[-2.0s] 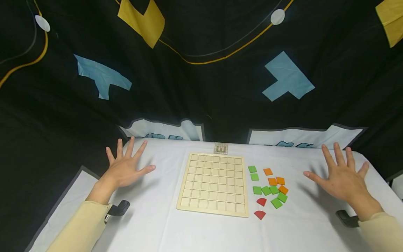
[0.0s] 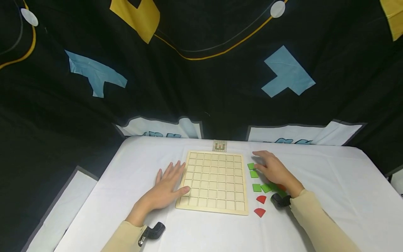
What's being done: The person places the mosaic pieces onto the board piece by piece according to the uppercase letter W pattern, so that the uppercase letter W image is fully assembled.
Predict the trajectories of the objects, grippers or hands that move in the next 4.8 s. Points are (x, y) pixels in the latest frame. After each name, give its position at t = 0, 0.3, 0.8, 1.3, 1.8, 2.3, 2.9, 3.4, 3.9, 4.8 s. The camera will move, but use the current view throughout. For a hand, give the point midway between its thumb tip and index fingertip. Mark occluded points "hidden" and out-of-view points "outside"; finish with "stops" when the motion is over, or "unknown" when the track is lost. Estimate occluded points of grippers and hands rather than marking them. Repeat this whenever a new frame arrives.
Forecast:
green square tile: (251, 166) (251, 166) (251, 166) (251, 166) (249, 163) (245, 163) (237, 166) (233, 169) stops
left hand: (182, 174) (184, 179) (185, 187) unknown
right hand: (247, 159) (246, 161) (246, 164) (247, 164) (245, 162) (240, 162) (233, 166) (229, 169) stops

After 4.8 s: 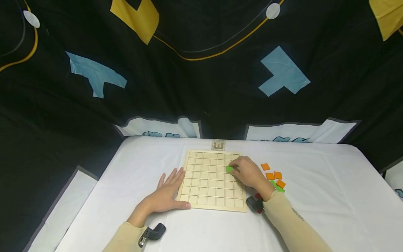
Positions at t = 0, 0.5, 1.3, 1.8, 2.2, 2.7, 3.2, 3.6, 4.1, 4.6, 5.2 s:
right hand: (225, 168) (225, 168) (234, 164) (250, 160) (259, 158) (261, 159) (261, 165) (260, 166) (260, 166) (259, 164) (254, 162)

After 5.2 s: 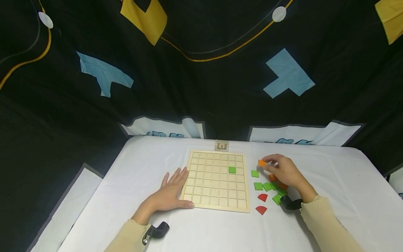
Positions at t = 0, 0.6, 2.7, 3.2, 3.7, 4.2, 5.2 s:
orange square tile: (262, 163) (253, 166) (232, 176) stops
right hand: (257, 163) (249, 166) (228, 176) (228, 176) (227, 177) (230, 175) (257, 167)

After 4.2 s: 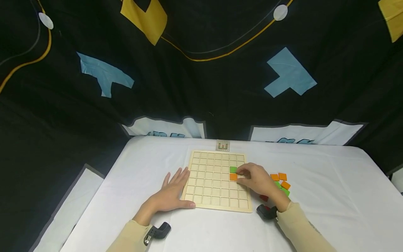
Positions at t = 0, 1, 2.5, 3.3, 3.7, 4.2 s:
right hand: (231, 175) (259, 167) (252, 172) stops

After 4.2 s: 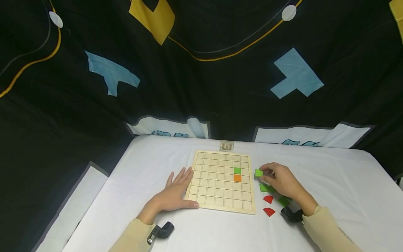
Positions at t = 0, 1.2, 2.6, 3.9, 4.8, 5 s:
green square tile: (259, 173) (249, 179) (239, 186) stops
right hand: (254, 174) (245, 180) (234, 185) (233, 186) (251, 187) (255, 191)

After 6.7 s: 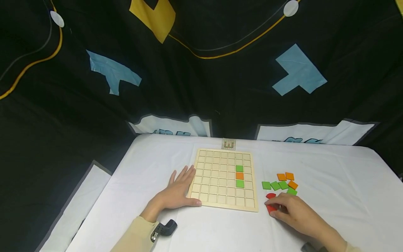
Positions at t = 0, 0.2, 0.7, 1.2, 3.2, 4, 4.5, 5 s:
red quarter-circle tile: (271, 209) (270, 209) (269, 209) (269, 209) (245, 196) (240, 193) stops
right hand: (260, 208) (261, 209) (260, 210) (261, 209) (239, 196) (235, 192) stops

